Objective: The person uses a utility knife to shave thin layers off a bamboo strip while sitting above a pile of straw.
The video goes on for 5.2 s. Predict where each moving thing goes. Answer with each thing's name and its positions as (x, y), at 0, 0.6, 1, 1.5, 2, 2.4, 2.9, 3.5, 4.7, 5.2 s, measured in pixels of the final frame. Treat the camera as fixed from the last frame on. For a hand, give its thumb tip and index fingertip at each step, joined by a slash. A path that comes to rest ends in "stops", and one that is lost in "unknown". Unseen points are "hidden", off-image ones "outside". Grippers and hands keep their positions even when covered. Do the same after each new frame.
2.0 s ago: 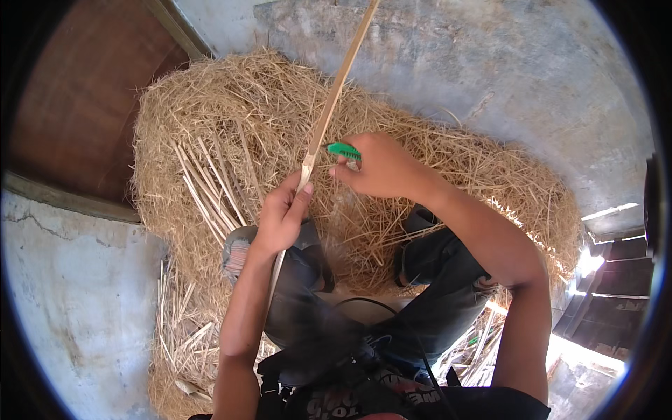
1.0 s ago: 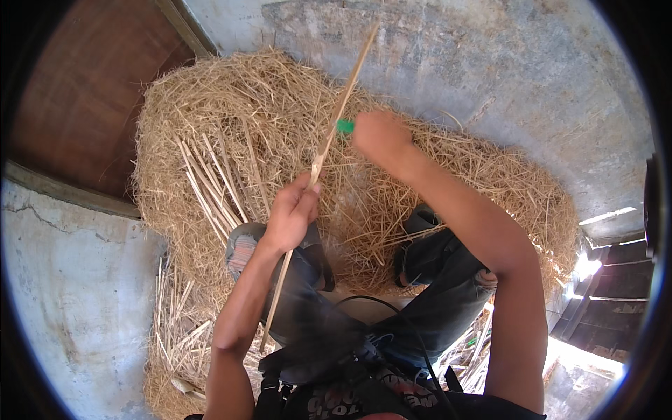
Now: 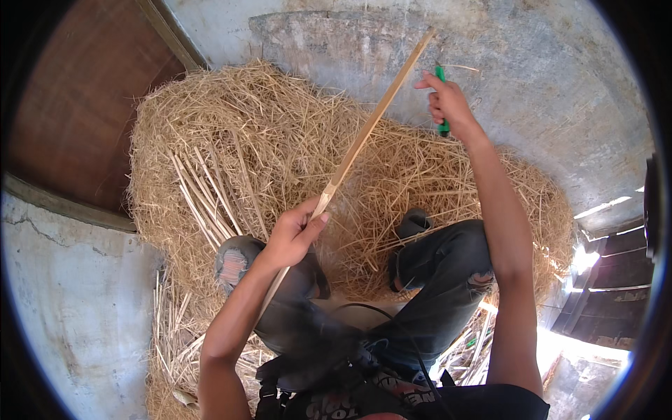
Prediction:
long bamboo strip: (334, 184) (330, 176) (311, 172) (302, 167) (307, 178) (314, 189) (317, 189) (329, 178) (301, 173) (305, 170)
green utility knife: (442, 92) (390, 98) (338, 167) (317, 173) (347, 116) (386, 88) (462, 84) (396, 83) (323, 167) (316, 181)
left hand: (326, 216)/(329, 198) (323, 193)/(333, 193) (306, 179)/(321, 177) (295, 179)/(310, 183) (298, 193)/(314, 188) (303, 212)/(316, 204) (294, 238)/(308, 228) (311, 206)/(318, 229) (298, 179)/(320, 180) (303, 192)/(318, 192)
right hand: (422, 79)/(419, 92) (360, 110)/(366, 114) (350, 180)/(360, 178) (334, 171)/(338, 171) (360, 115)/(366, 122) (397, 88)/(402, 96) (438, 81)/(442, 87) (362, 85)/(374, 98) (338, 179)/(341, 176) (335, 186)/(342, 184)

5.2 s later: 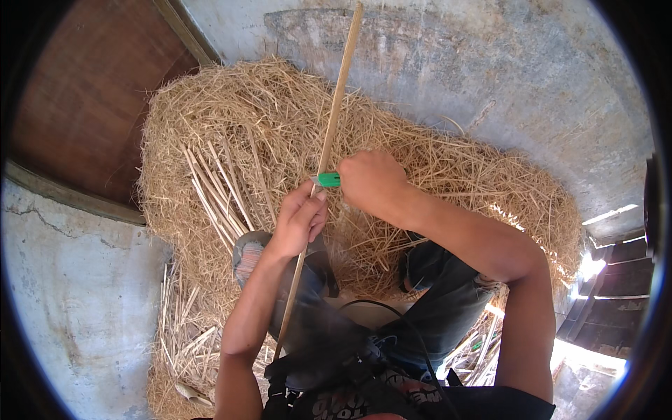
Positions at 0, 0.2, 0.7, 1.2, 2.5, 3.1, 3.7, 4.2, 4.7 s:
long bamboo strip: (321, 168) (319, 170) (352, 186) (323, 178) (323, 184) (319, 188) (316, 192) (320, 194) (350, 201)
green utility knife: (332, 180) (330, 177) (420, 91) (335, 178) (416, 106) (353, 150) (331, 189) (341, 171) (435, 93)
left hand: (320, 189)/(334, 190) (320, 194)/(330, 188) (339, 220)/(351, 201) (324, 203)/(334, 187) (324, 205)/(327, 186) (321, 204)/(324, 187) (321, 204)/(325, 190) (323, 210)/(331, 194) (333, 239)/(342, 220)
right hand: (351, 185)/(357, 182) (349, 174)/(356, 176) (427, 98)/(431, 104) (352, 178)/(356, 180) (413, 119)/(415, 120) (367, 155)/(369, 157) (353, 181)/(354, 179) (362, 167)/(366, 169) (443, 101)/(446, 104)

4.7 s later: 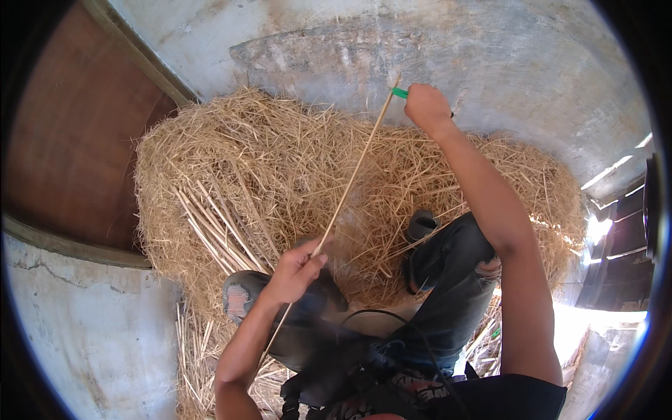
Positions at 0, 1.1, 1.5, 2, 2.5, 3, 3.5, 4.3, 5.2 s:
long bamboo strip: (335, 218) (322, 212) (304, 205) (303, 208) (326, 220) (325, 206) (322, 208) (296, 210) (322, 221)
green utility knife: (402, 94) (338, 128) (330, 168) (319, 159) (435, 81) (364, 119) (358, 125) (316, 205) (394, 78)
left hand: (324, 257)/(330, 238) (317, 223)/(332, 202) (306, 212)/(305, 189) (308, 218)/(306, 194) (323, 251)/(322, 221) (328, 222)/(323, 198) (319, 220)/(319, 202) (290, 213)/(294, 213) (313, 232)/(315, 231)
right hand: (412, 101)/(415, 103) (315, 140)/(329, 148) (327, 179)/(341, 180) (335, 155)/(339, 156) (430, 92)/(436, 92) (334, 136)/(346, 137) (331, 147)/(341, 147) (331, 198)/(335, 194) (401, 87)/(405, 90)

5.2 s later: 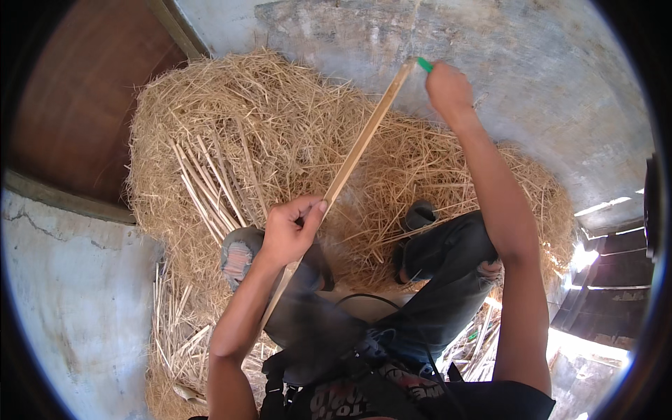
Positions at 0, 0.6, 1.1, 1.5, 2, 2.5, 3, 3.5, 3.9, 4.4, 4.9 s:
long bamboo strip: (333, 193) (338, 181) (332, 184) (316, 177) (312, 171) (312, 176) (313, 174) (310, 176) (307, 172) (312, 182) (324, 196)
green utility knife: (426, 66) (427, 75) (390, 103) (353, 141) (343, 124) (348, 113) (353, 108) (351, 122) (338, 136) (345, 127) (389, 62)
left hand: (321, 204)/(322, 202) (324, 197)/(326, 194) (330, 194)/(334, 195) (316, 182)/(321, 183) (314, 175)/(319, 176) (316, 171)/(321, 172) (313, 174)/(321, 176) (310, 173)/(323, 178) (309, 172)/(319, 173) (316, 183)/(320, 183) (315, 202)/(321, 204)
right hand: (432, 77)/(435, 80) (404, 72)/(402, 86) (358, 116)/(370, 106) (360, 149)/(366, 147) (359, 118)/(362, 118) (356, 100)/(366, 103) (352, 111)/(361, 105) (345, 143)/(359, 148) (342, 148)/(358, 149) (359, 134)/(370, 135) (381, 86)/(388, 93)

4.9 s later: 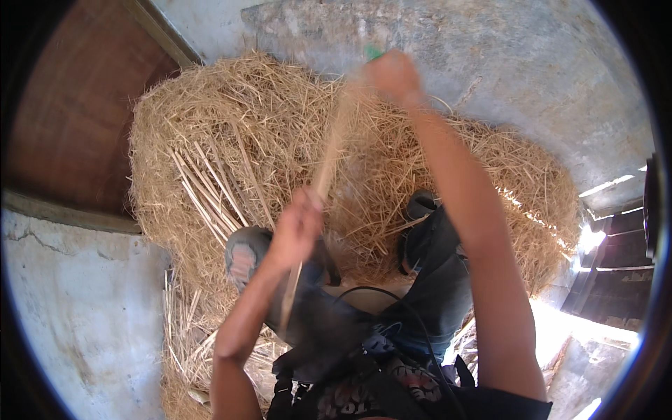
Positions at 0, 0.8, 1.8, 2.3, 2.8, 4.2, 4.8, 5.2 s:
long bamboo strip: (319, 192) (301, 177) (313, 190) (304, 194) (310, 194) (308, 199) (313, 192) (312, 192)
green utility knife: (375, 54) (324, 139) (367, 92) (395, 76) (348, 120) (373, 89) (412, 69) (360, 105)
left hand: (310, 198)/(317, 200) (302, 181)/(315, 185) (321, 200)/(319, 199) (314, 200)/(308, 198) (320, 196)/(313, 196) (316, 204)/(313, 202) (319, 204)/(319, 205) (316, 202)/(320, 203)
right hand: (369, 78)/(377, 85) (341, 145)/(349, 143) (375, 110)/(383, 112) (395, 92)/(403, 97) (359, 122)/(373, 128) (380, 106)/(389, 107) (415, 88)/(421, 92) (378, 112)/(386, 115)

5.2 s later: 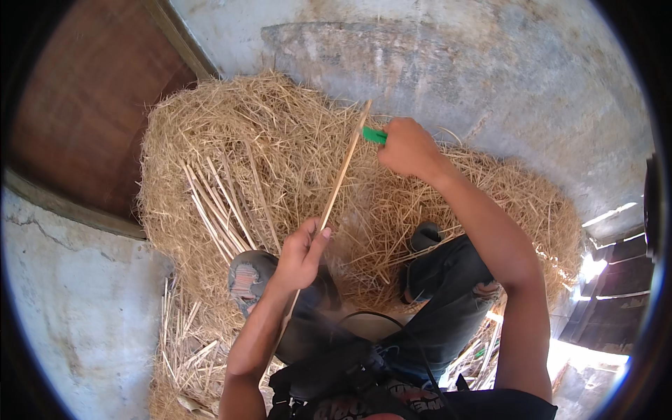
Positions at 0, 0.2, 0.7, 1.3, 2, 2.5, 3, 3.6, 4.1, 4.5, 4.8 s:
green utility knife: (376, 136) (409, 105) (419, 103) (411, 103) (365, 146) (369, 140) (420, 120) (398, 121) (378, 135) (367, 153) (379, 135)
left hand: (328, 230)/(331, 231) (330, 233)/(333, 233) (332, 234)/(332, 234) (335, 236)/(334, 234) (323, 230)/(333, 237) (325, 234)/(333, 242) (332, 235)/(340, 241) (334, 232)/(339, 238) (329, 231)/(336, 236) stops
right hand: (394, 145)/(401, 148) (414, 123)/(420, 128) (423, 125)/(426, 129) (422, 120)/(425, 125) (382, 162)/(387, 160) (384, 156)/(388, 157) (413, 126)/(423, 133) (389, 122)/(407, 147) (370, 144)/(394, 165) (362, 155)/(387, 174) (368, 143)/(391, 163)

